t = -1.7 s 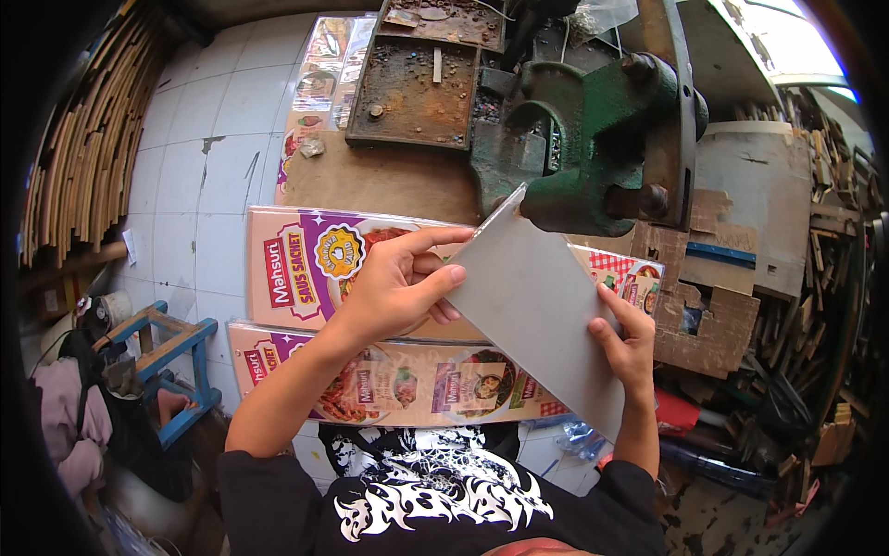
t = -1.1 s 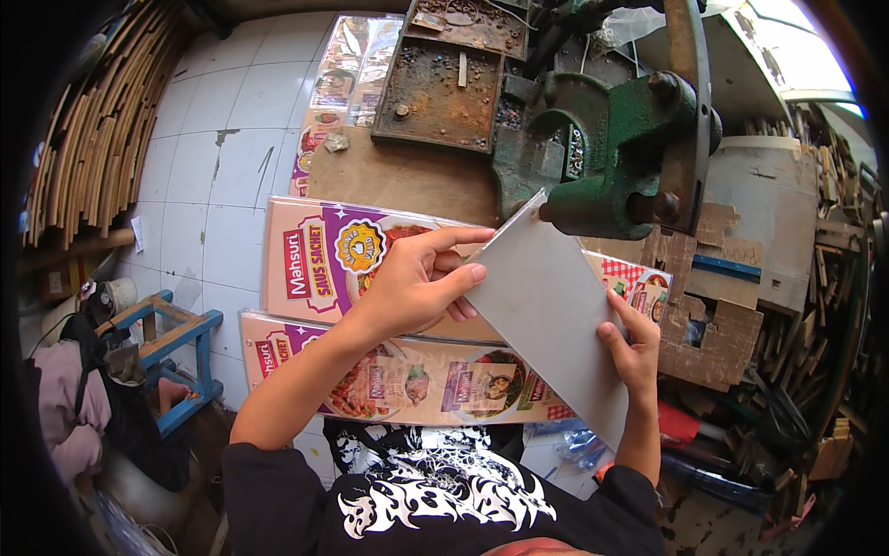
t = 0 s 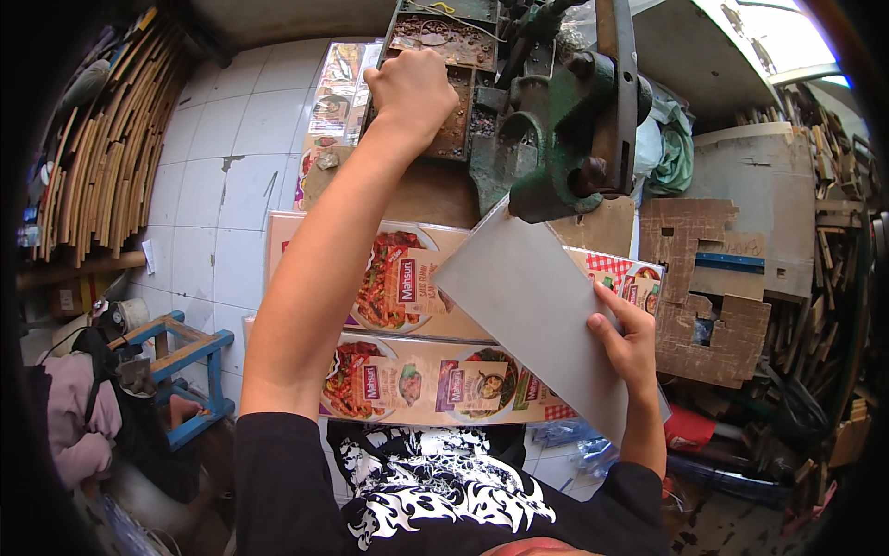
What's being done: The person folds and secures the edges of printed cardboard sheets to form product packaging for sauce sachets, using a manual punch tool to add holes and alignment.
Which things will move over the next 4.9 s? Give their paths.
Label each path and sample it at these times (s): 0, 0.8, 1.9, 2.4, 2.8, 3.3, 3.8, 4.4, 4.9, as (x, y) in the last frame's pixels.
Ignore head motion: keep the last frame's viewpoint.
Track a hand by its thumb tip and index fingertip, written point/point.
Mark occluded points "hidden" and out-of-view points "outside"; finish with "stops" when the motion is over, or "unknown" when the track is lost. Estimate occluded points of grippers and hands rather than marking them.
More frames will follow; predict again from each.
small flat tan strip: (460, 141) (489, 224) (486, 227) (488, 224) (489, 225) (496, 223) stops
left hand: (435, 82)/(422, 79) (475, 239)/(463, 236) (473, 239)/(459, 240) (473, 235)/(459, 239) (476, 236)/(459, 238) (483, 235)/(467, 237) stops

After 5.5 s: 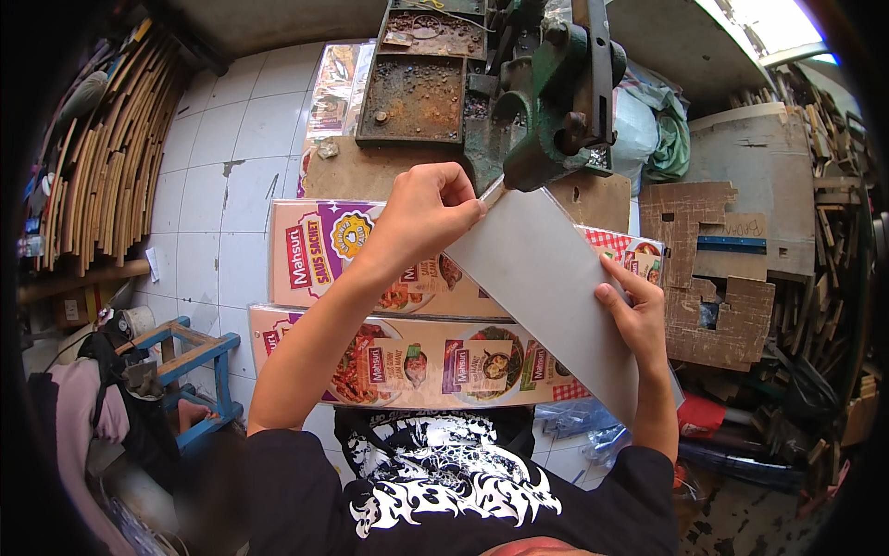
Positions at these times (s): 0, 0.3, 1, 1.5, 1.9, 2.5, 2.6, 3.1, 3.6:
printed sachet display card with grey back: (553, 289) (554, 288) (557, 288) (558, 287) (559, 286) (567, 288) (564, 292) (566, 292) (545, 322)
small flat tan strip: (493, 196) (492, 196) (492, 196) (492, 195) (459, 188) hidden hidden hidden hidden
right hand: (598, 288)/(604, 258) (598, 288)/(604, 259) (600, 288)/(604, 257) (600, 286)/(604, 255) (599, 287)/(604, 256) (605, 289)/(611, 259) (598, 291)/(604, 261) (601, 288)/(608, 257) (595, 336)/(607, 301)

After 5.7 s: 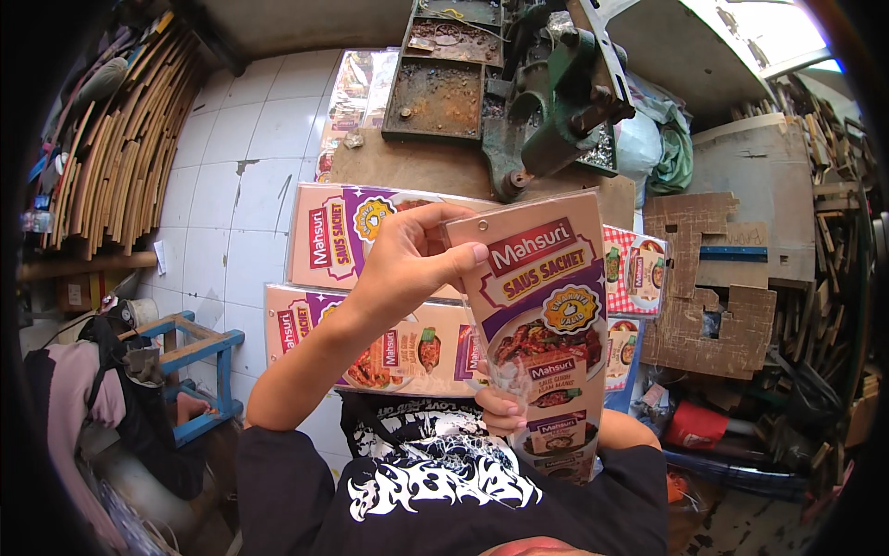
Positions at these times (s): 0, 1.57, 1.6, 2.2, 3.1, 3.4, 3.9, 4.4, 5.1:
printed sachet display card with grey back: (545, 327) (576, 309) (579, 307) (573, 306) (495, 339) (497, 339) (492, 335) (495, 336) (488, 331)
small metal eyelet: hidden hidden hidden hidden hidden hidden (584, 156) (527, 181) (518, 180)
left hand: (486, 248)/(484, 225) (460, 203)/(458, 195) (460, 202)/(458, 194) (486, 259)/(474, 225) (454, 334)/(452, 308) (461, 337)/(461, 315) (463, 334)/(465, 310) (466, 336)/(463, 304) (463, 329)/(464, 309)
right hand: (527, 357)/(473, 367) (612, 324)/(636, 288) (614, 321)/(638, 286) (609, 327)/(632, 293) (577, 130)/(576, 115) (583, 127)/(579, 119) (590, 156)/(579, 143) (533, 182)/(543, 162) (546, 301)/(536, 261)

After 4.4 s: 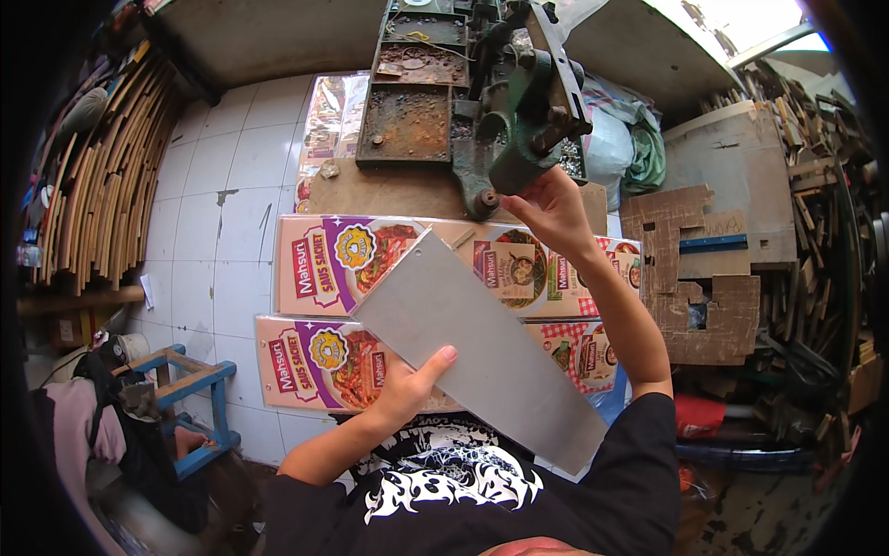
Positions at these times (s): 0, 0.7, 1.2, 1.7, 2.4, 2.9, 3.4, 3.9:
printed sachet display card with grey back: (479, 350) (472, 345) (530, 320) (556, 303) (514, 311) (512, 318) stops
left hand: (451, 353)/(446, 322) (447, 346)/(447, 327) (412, 272)/(412, 258) (462, 236)/(458, 218) (469, 240)/(468, 227) (460, 250)/(462, 243) (463, 254)/(459, 241) (469, 256)/(464, 243)
right hand: (503, 199)/(512, 178) (525, 312)/(512, 275) (573, 333)/(578, 296) (595, 320)/(603, 285) (569, 329)/(571, 291) (567, 341)/(570, 302) (569, 345)/(573, 305) (571, 346)/(576, 307)

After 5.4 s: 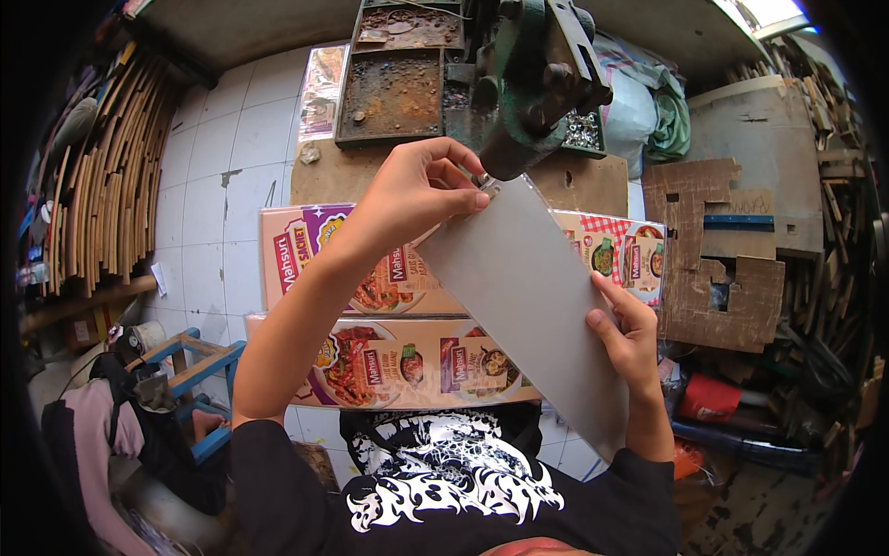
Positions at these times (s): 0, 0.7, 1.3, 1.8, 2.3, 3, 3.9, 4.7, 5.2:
printed sachet display card with grey back: (535, 299) (557, 273) (563, 271) (567, 269) (575, 271) (577, 272) (572, 270) stops
small flat tan strip: hidden hidden hidden (499, 128) (503, 128) hidden (388, 163) stops
left hand: (487, 200)/(477, 176) (512, 157)/(508, 138) (521, 150)/(512, 135) (522, 147)/(515, 135) (520, 151)/(523, 136) (503, 131)/(493, 119) (471, 186)/(468, 198) (473, 186)/(475, 205) (472, 187)/(476, 206)
right hand: (590, 315)/(596, 275) (605, 276)/(607, 239) (608, 273)/(610, 237) (609, 268)/(612, 234) (612, 267)/(615, 234) stops

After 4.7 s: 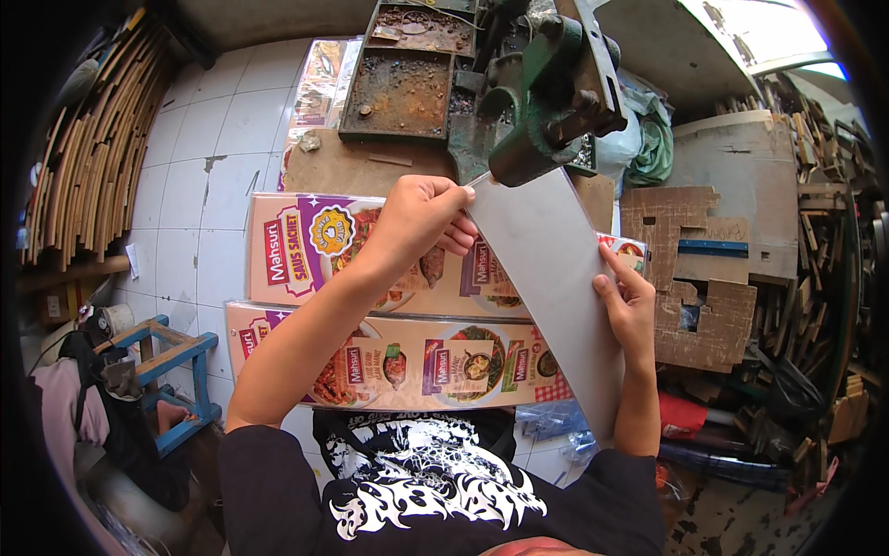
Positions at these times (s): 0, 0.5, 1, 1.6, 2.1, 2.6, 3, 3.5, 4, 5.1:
printed sachet display card with grey back: (558, 278) (558, 277) (556, 277) (557, 277) (555, 276) (560, 280) (559, 284) (553, 305) (530, 342) (529, 357)
left hand: (471, 191)/(470, 210) (470, 192)/(471, 211) (462, 188)/(471, 209) (460, 189)/(469, 209) (457, 190)/(463, 208) (451, 198)/(455, 216) (461, 188)/(466, 206) (444, 226)/(453, 250) (430, 326)/(446, 290) (417, 368)/(444, 323)
right hand: (596, 282)/(603, 248) (596, 278)/(604, 245) (595, 278)/(602, 244) (595, 280)/(602, 246) (594, 277)/(601, 244) (593, 286)/(599, 254) (596, 280)/(601, 247) (595, 319)/(609, 283) (589, 377)/(612, 339) (597, 403)/(626, 362)

